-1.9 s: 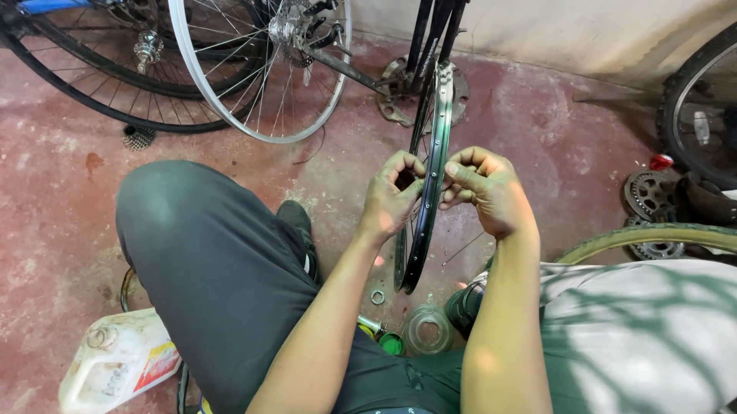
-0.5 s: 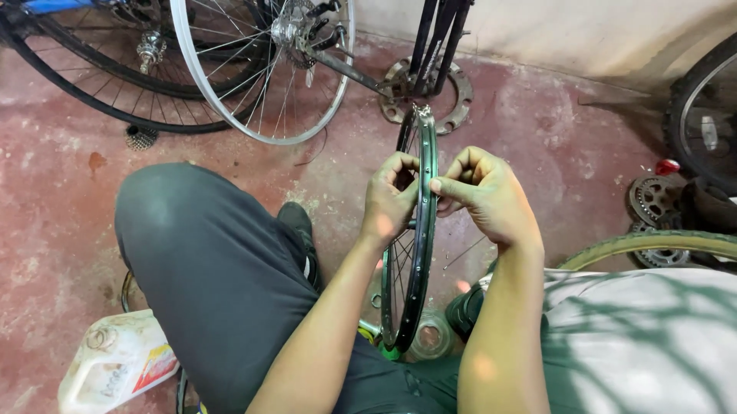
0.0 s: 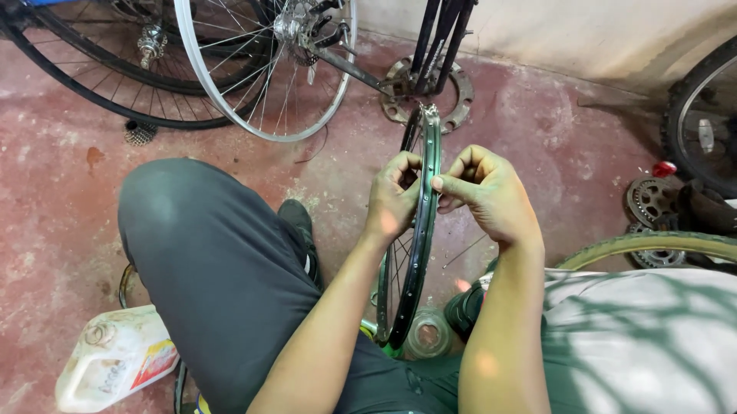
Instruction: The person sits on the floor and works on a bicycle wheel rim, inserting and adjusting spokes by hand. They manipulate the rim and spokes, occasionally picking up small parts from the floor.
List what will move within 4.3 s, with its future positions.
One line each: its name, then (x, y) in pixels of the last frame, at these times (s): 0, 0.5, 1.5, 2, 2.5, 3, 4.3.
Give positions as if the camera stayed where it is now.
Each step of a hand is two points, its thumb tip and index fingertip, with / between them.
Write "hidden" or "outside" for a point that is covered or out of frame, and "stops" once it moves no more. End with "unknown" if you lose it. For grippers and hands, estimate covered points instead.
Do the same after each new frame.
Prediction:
black bicycle wheel rim with spokes: (418, 225) (422, 227) (430, 222) (428, 220) (427, 218) (427, 219) (434, 211)
left hand: (440, 174)/(434, 170) (435, 175)/(442, 175) (442, 186)/(450, 183) stops
right hand: (438, 180)/(451, 181) (441, 184)/(438, 165) (454, 185)/(455, 185) (457, 181)/(457, 185) (459, 185)/(457, 184) (447, 184)/(447, 184) (462, 188)/(466, 176)

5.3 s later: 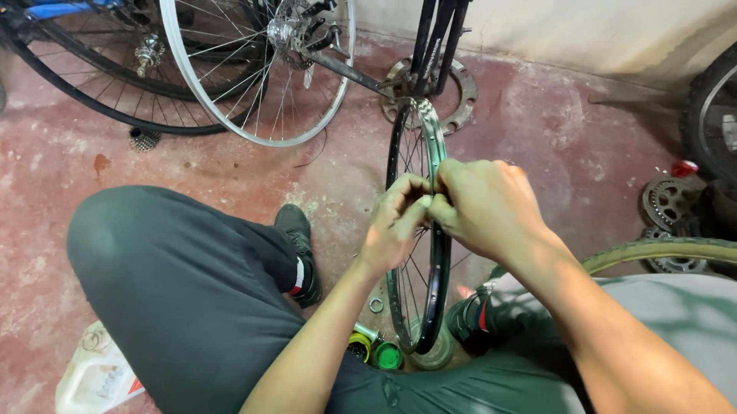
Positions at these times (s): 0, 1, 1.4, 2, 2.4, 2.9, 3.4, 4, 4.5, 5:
black bicycle wheel rim with spokes: (424, 227) (395, 210) (408, 199) (406, 201) (409, 203) (416, 211) (420, 217) (411, 206) (408, 211) (412, 217)
left hand: (426, 199)/(435, 195) (399, 180)/(406, 167) (410, 186)/(420, 170) (402, 178)/(410, 164) (411, 181)/(411, 153) (428, 186)/(414, 188) (452, 214)/(430, 164) (438, 212)/(416, 203) (428, 205)/(410, 197) (417, 202)/(428, 181)
right hand: (442, 195)/(453, 200) (402, 186)/(406, 180) (406, 197)/(412, 189) (418, 187)/(414, 184) (425, 188)/(422, 186) (432, 191)/(422, 197) (459, 167)/(440, 189) (422, 198)/(414, 190) (425, 199)/(410, 208) (431, 189)/(419, 201)

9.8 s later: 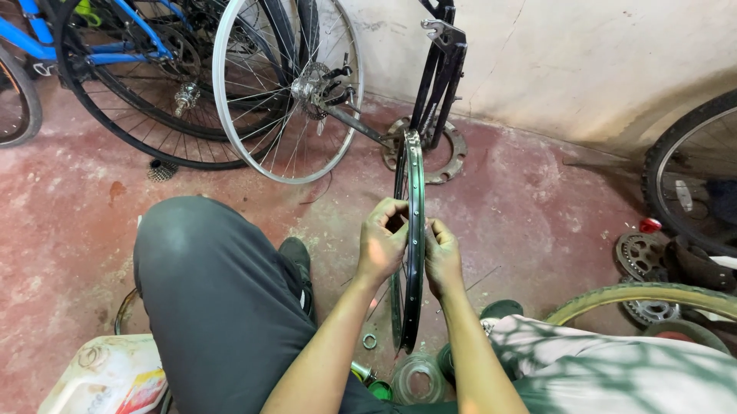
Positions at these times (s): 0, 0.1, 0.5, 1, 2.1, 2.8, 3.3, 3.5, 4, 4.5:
black bicycle wheel rim with spokes: (411, 241) (411, 241) (414, 241) (413, 244) (419, 234) (424, 238) (422, 236) stops
left hand: (422, 217)/(419, 219) (420, 216)/(418, 220) (419, 217)/(415, 220) (420, 218)/(417, 220) (425, 207)/(427, 200) stops
right hand: (426, 218)/(416, 229) (424, 219)/(416, 230) (425, 218)/(416, 230) (426, 219)/(416, 229) (432, 216)/(426, 208) (427, 213)/(434, 206) (432, 208)/(431, 208) (431, 208)/(433, 207) (436, 208)/(433, 205) (438, 205)/(429, 200)

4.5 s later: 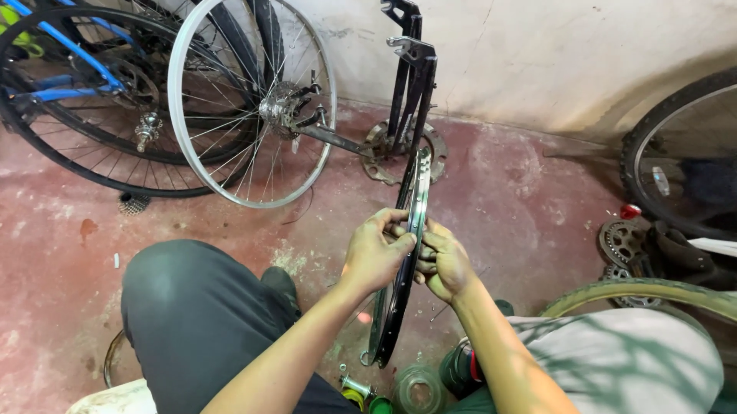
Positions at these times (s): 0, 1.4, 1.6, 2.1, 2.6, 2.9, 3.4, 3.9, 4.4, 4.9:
black bicycle wheel rim with spokes: (405, 255) (408, 241) stops
left hand: (413, 241)/(410, 222) (415, 228)/(414, 208) (411, 232)/(414, 208) (408, 236)/(409, 209) stops

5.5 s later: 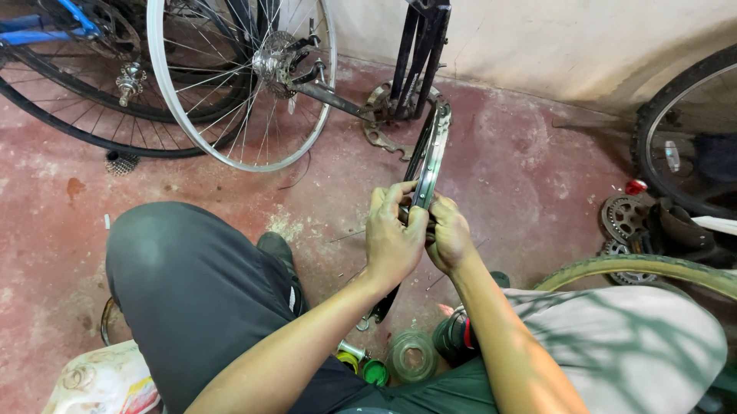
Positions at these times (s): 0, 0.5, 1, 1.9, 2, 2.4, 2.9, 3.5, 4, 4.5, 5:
black bicycle wheel rim with spokes: (417, 213) (402, 209) (420, 212) (420, 219) (418, 218) (419, 217) (416, 226) (421, 230) (424, 234) (397, 219) (414, 235)
left hand: (417, 214)/(421, 187) (406, 195)/(411, 173) (421, 211)/(424, 186) (438, 201)/(436, 198) (443, 204)/(443, 201) (447, 219)/(444, 177) (435, 202)/(421, 210) (434, 207)/(414, 221) (438, 213)/(417, 216) (398, 180)/(397, 186) (423, 210)/(416, 205)
right hand: (422, 184)/(409, 197) (401, 249)/(404, 253) (425, 195)/(414, 191) (453, 187)/(438, 208) (459, 185)/(441, 215) (463, 187)/(434, 207) (425, 205)/(425, 197) (430, 208)/(423, 202) (436, 205)/(434, 215) (432, 204)/(422, 207) (431, 193)/(425, 196)

